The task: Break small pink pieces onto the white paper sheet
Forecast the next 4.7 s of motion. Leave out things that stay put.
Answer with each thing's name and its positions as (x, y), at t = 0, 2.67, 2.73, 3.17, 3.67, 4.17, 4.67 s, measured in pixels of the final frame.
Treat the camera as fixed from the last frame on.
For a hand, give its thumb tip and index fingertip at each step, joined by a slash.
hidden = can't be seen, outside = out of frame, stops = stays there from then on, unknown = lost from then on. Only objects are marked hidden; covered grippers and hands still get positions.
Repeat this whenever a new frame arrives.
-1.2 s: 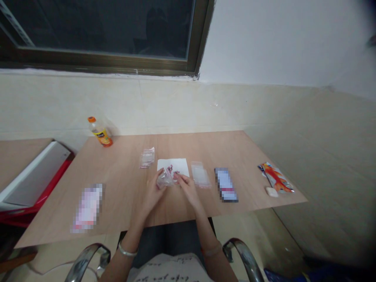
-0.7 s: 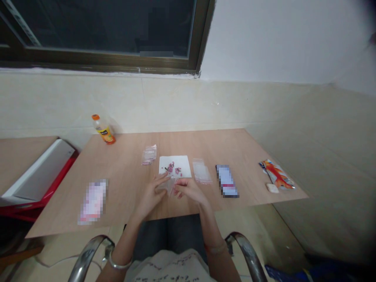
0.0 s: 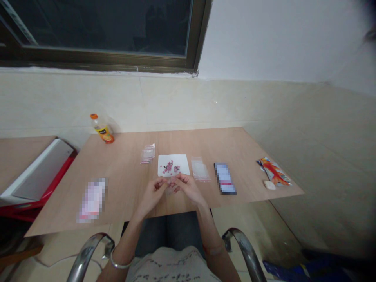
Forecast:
small clear zip bag: (170, 183) (191, 172) (196, 170) (199, 165) stops
right hand: (173, 178)/(171, 183) (184, 172)/(201, 163) (190, 169)/(206, 161) (193, 169)/(200, 160) (191, 168)/(197, 161) (190, 169)/(197, 162) (194, 168)/(200, 161)

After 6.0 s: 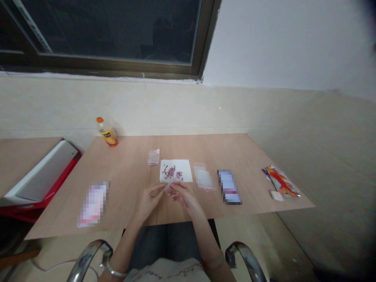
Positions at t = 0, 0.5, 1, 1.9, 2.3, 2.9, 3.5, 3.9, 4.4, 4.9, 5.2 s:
small clear zip bag: (169, 185) (169, 187) (170, 188) (178, 179) (187, 178) (185, 178) (202, 170) stops
left hand: (165, 191)/(168, 185) (169, 187)/(170, 190) (166, 183)/(167, 186) (175, 190)/(182, 181) (168, 178)/(176, 178) (177, 180)/(177, 179) (168, 161)/(168, 169) (176, 168)/(176, 172) (176, 169)/(176, 171) (177, 169)/(177, 171) (174, 165)/(174, 164)
right hand: (173, 185)/(171, 185) (172, 186)/(170, 189) (168, 187)/(169, 192) (182, 176)/(179, 174) (188, 172)/(199, 167) (178, 175)/(196, 165) (201, 170)/(210, 164) (195, 174)/(203, 167) (194, 173)/(203, 166) (195, 172)/(208, 167) (198, 172)/(211, 168)

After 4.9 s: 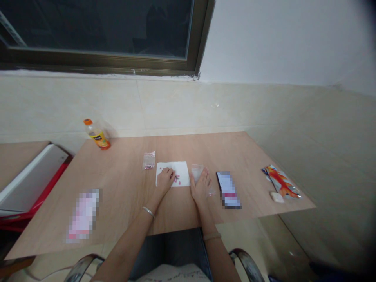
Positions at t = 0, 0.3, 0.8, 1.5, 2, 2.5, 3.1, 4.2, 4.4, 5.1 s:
small clear zip bag: (149, 162) (149, 162) (148, 161) (166, 187) (168, 200) (164, 202) (164, 203) (164, 205) (167, 204) (165, 200)
left hand: (174, 173)/(173, 175) (170, 169)/(170, 168) (149, 162)/(143, 162) (162, 190)/(167, 186) (169, 203)/(169, 197) (164, 205)/(166, 203) (163, 202)/(161, 206) (166, 204)/(162, 212) (167, 206)/(163, 212) (163, 198)/(165, 202)
right hand: (193, 176)/(206, 169) (196, 176)/(210, 171) (199, 181)/(205, 175) (169, 184)/(167, 189) (167, 198)/(167, 200) (164, 203)/(162, 204) (167, 202)/(165, 206) (167, 201)/(165, 206) (166, 201)/(164, 205) (165, 198)/(165, 204)

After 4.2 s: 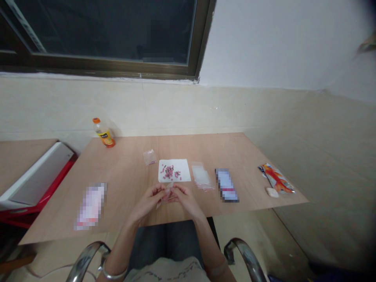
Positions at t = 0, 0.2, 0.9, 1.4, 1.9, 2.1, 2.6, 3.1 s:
small clear zip bag: (168, 192) (170, 191) (169, 189) (170, 184) (175, 182) (176, 182) (180, 178) (177, 179)
left hand: (170, 190)/(166, 198) (170, 192)/(167, 198) (167, 187)/(168, 192) (166, 188)/(171, 186) (167, 193)/(178, 183) (170, 193)/(178, 188) (169, 181)/(175, 178) (172, 181)/(175, 175)
right hand: (171, 188)/(168, 193) (170, 188)/(167, 193) (169, 187)/(168, 193) (171, 187)/(170, 193) (176, 177)/(171, 181) (178, 177)/(175, 177) (174, 180)/(193, 170) (170, 184)/(192, 168)

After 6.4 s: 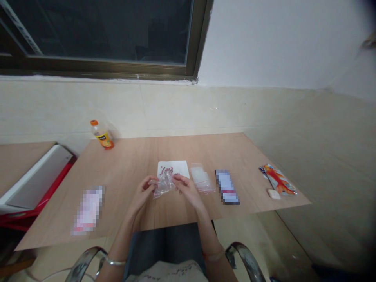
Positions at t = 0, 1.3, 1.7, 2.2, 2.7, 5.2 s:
small clear zip bag: (163, 184) (173, 193) (172, 191) (170, 190) (170, 194) (183, 175)
left hand: (157, 185)/(158, 182) (173, 194)/(177, 191) (171, 189)/(174, 189) (168, 187)/(168, 193) (172, 189)/(169, 197) (172, 181)/(175, 176)
right hand: (173, 180)/(171, 178) (175, 188)/(173, 189) (175, 186)/(171, 188) (170, 186)/(172, 190) (171, 186)/(171, 191) (175, 179)/(191, 167)

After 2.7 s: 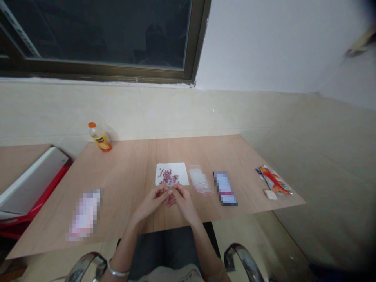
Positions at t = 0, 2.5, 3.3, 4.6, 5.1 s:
small clear zip bag: (170, 194) (182, 176) (198, 174) (200, 177) (200, 177)
left hand: (171, 190)/(168, 199) (171, 183)/(173, 178) (163, 179)/(167, 174) (122, 194)/(107, 192) (103, 200)/(72, 208)
right hand: (170, 187)/(171, 193) (174, 180)/(190, 168) (191, 179)/(196, 171) (192, 179)/(196, 172) (180, 192)/(179, 188)

